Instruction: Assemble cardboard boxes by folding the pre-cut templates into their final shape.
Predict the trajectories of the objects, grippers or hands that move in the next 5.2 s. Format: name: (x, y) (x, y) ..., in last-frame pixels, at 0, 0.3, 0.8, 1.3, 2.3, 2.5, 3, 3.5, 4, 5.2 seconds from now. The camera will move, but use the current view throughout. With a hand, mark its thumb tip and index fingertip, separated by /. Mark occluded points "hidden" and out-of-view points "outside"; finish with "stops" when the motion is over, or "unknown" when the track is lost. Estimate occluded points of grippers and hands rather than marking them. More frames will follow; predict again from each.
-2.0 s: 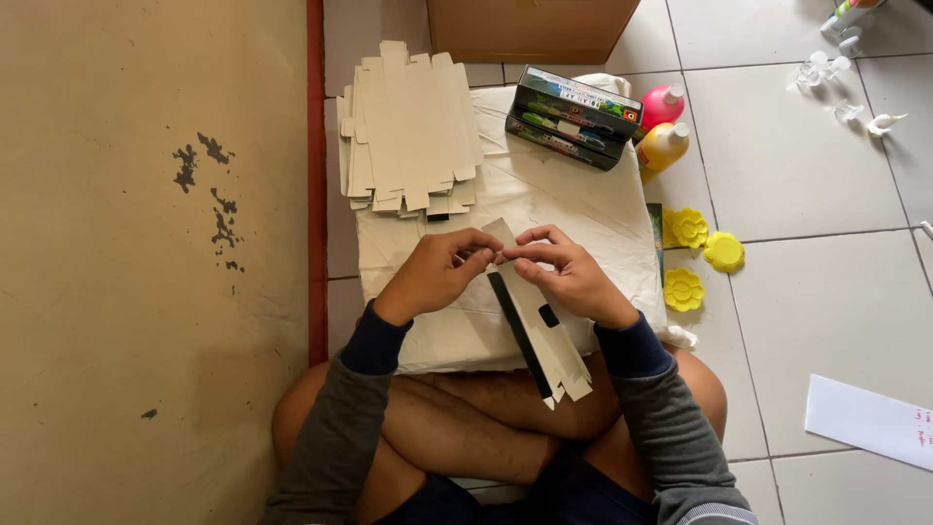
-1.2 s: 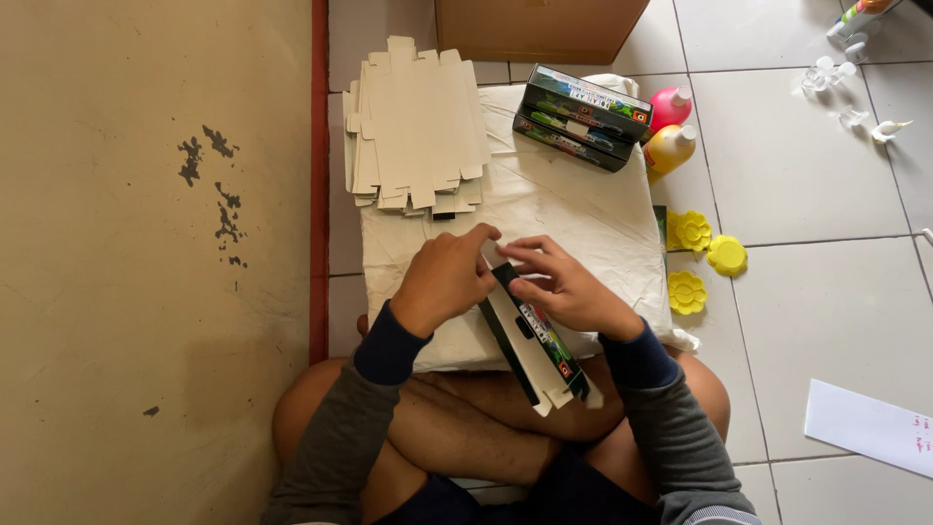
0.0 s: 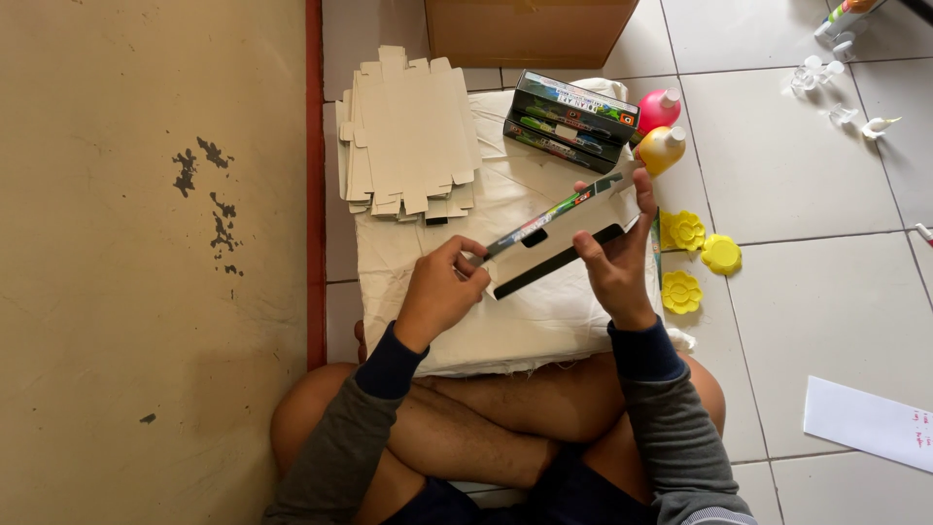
black printed cardboard box: (558, 235) (565, 249) (543, 271) (525, 297) (540, 312) (537, 312) (536, 313) (533, 311) (533, 314) (538, 323)
left hand: (479, 278)/(485, 257) (514, 320)/(508, 303) (511, 268)/(501, 257) (517, 262)/(509, 224) (546, 281)/(531, 232) (546, 281)/(529, 230) (545, 280)/(529, 230) (541, 283)/(523, 238) (542, 287)/(527, 248) (543, 291)/(536, 247)
right hand: (579, 233)/(649, 168) (591, 221)/(624, 167) (561, 235)/(579, 191) (534, 274)/(546, 223) (559, 244)/(560, 243) (556, 246)/(557, 245) (551, 250)/(553, 245) (561, 250)/(559, 226) (553, 257)/(558, 246) (549, 262)/(553, 225)

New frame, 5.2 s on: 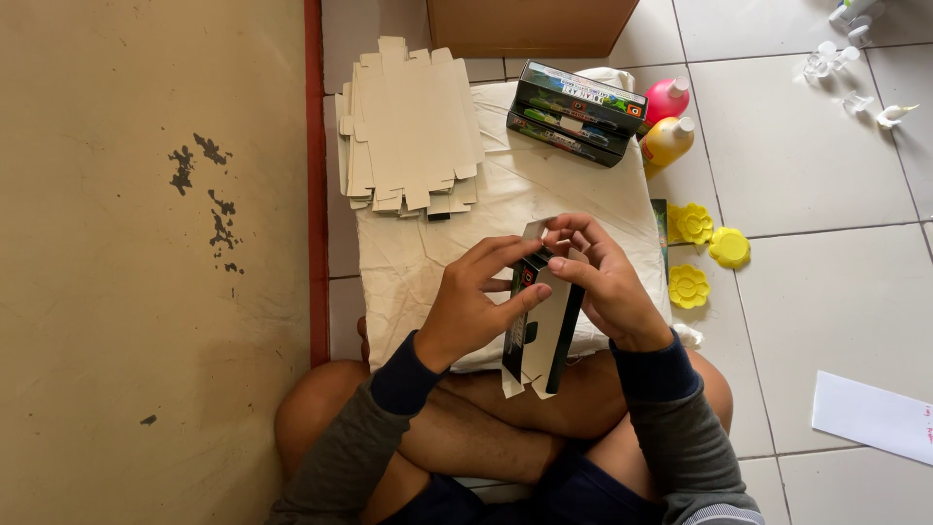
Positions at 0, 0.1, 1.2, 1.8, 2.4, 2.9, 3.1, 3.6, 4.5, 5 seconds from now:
black printed cardboard box: (541, 321) (542, 321) (551, 314) (545, 321) (489, 260) (460, 246) (468, 250) (470, 246) (504, 207) (506, 209)
left hand: (546, 289)/(539, 243) (542, 286)/(539, 252) (532, 263)/(527, 241) (513, 265)/(513, 258) (422, 216)/(424, 212) (388, 207)/(392, 201) (399, 211)/(403, 206) (408, 212)/(414, 209) (433, 186)/(436, 180) (432, 193)/(429, 165)
right hand: (552, 259)/(557, 221) (552, 260)/(559, 226) (544, 258)/(544, 218) (538, 271)/(536, 214) (554, 292)/(548, 231) (538, 322)/(543, 298) (531, 316)/(547, 288) (526, 300)/(520, 293) (581, 241)/(565, 242) (575, 245)/(564, 242)

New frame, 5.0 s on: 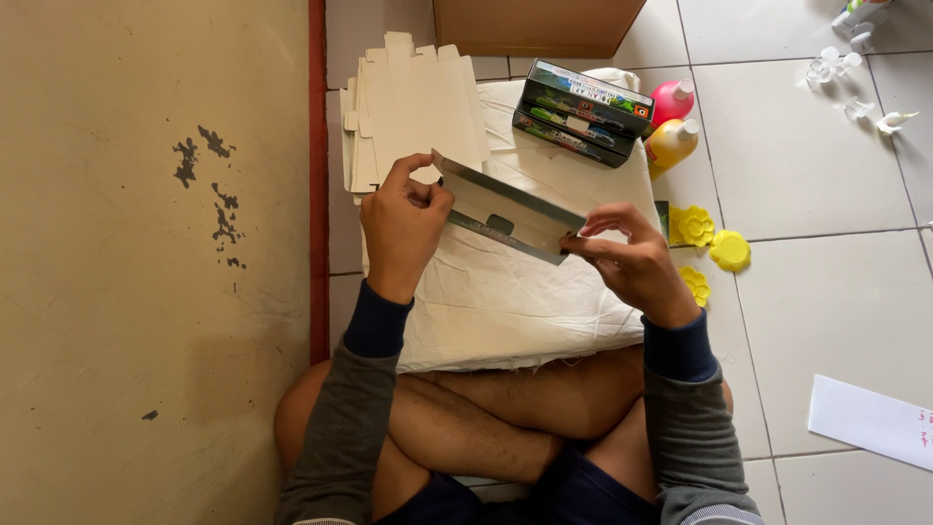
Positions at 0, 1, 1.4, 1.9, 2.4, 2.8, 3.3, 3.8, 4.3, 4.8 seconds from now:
black printed cardboard box: (506, 210) (535, 201) (534, 207) (532, 223) (532, 220) (528, 222) (529, 220) (530, 226) (524, 233) (531, 221)
left hand: (432, 193)/(429, 164) (471, 215)/(456, 167) (469, 218)/(456, 174) (470, 229)/(461, 182) (466, 214)/(463, 192) (464, 206)/(465, 189) (465, 219)/(468, 208) (485, 239)/(471, 224) (491, 246)/(496, 228) (476, 240)/(470, 204)
right hand: (575, 246)/(564, 244) (604, 229)/(630, 189) (605, 232)/(623, 194) (605, 237)/(618, 203) (601, 227)/(609, 207) (596, 227)/(606, 216) (598, 231)/(600, 230) (572, 247)/(585, 223) (562, 252)/(565, 231) (587, 243)/(589, 217)

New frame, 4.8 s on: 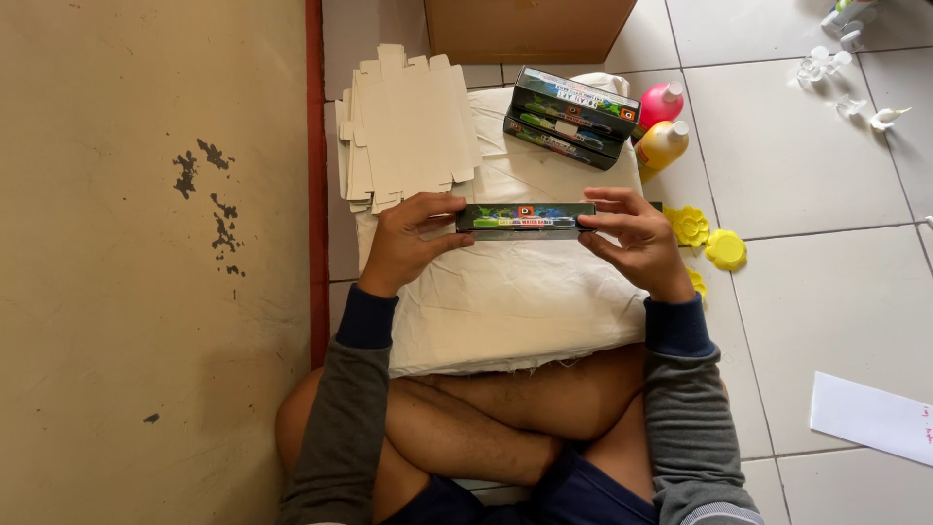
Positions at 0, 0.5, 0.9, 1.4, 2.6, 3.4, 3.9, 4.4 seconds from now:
black printed cardboard box: (525, 220) (520, 234) (551, 223) (672, 231) (662, 229) stops
pre-cut cardboard box template: (414, 127) (414, 127) (414, 127) (414, 127) (414, 127) (440, 115) (536, 231) (534, 250)
left hand: (472, 240)/(466, 205) (465, 248)/(466, 231) (471, 250)/(466, 203) (473, 236)/(473, 229) (475, 243)/(476, 239) (478, 253)/(481, 246) (443, 222)/(433, 202) (471, 238)/(460, 212)
right hand: (581, 241)/(583, 215) (572, 246)/(566, 231) (604, 244)/(601, 225) (670, 263)/(688, 256) (552, 182)/(558, 181) (507, 134)/(521, 133) (592, 198)/(591, 190) (587, 226)/(599, 193)

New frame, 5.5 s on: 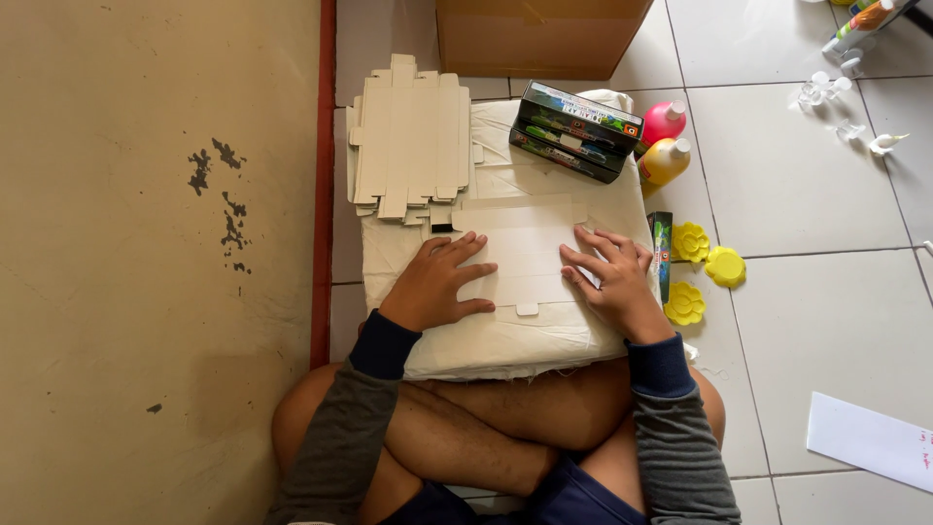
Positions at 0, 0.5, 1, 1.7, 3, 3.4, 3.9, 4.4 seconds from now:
left hand: (494, 308)/(493, 270) (488, 294)/(480, 283) (482, 269)/(483, 266) (507, 289)/(498, 276) (484, 281)/(478, 268) (498, 281)/(480, 269) (463, 284)/(472, 276) (500, 292)/(505, 283)
right hand: (566, 269)/(560, 252) (561, 306)/(565, 277) (561, 272)/(568, 266) (529, 276)/(555, 268) (546, 280)/(556, 270) (534, 282)/(560, 268) (567, 288)/(561, 268) (553, 297)/(531, 282)

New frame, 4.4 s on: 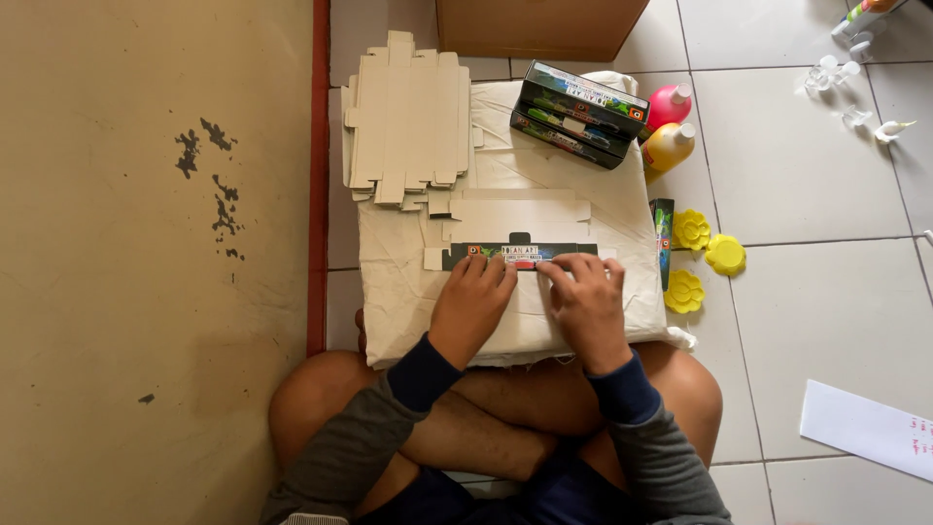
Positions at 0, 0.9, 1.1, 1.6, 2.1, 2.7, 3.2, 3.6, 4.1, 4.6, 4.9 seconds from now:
left hand: (505, 278)/(510, 269) (488, 292)/(501, 273) (473, 289)/(482, 277) (468, 290)/(471, 272) (484, 300)/(500, 270) (467, 269)/(471, 261) (470, 271)/(470, 265) (474, 262)/(472, 252) (472, 243)/(464, 201) (475, 245)/(484, 231) (495, 254)/(491, 243)
right hand: (559, 284)/(537, 268) (557, 287)/(545, 273) (569, 291)/(552, 276) (575, 281)/(565, 273) (568, 290)/(546, 276) (571, 272)/(579, 228) (573, 278)/(575, 276) (578, 271)/(583, 258) (572, 245)/(596, 207) (556, 249)/(566, 236) (545, 255)/(567, 239)

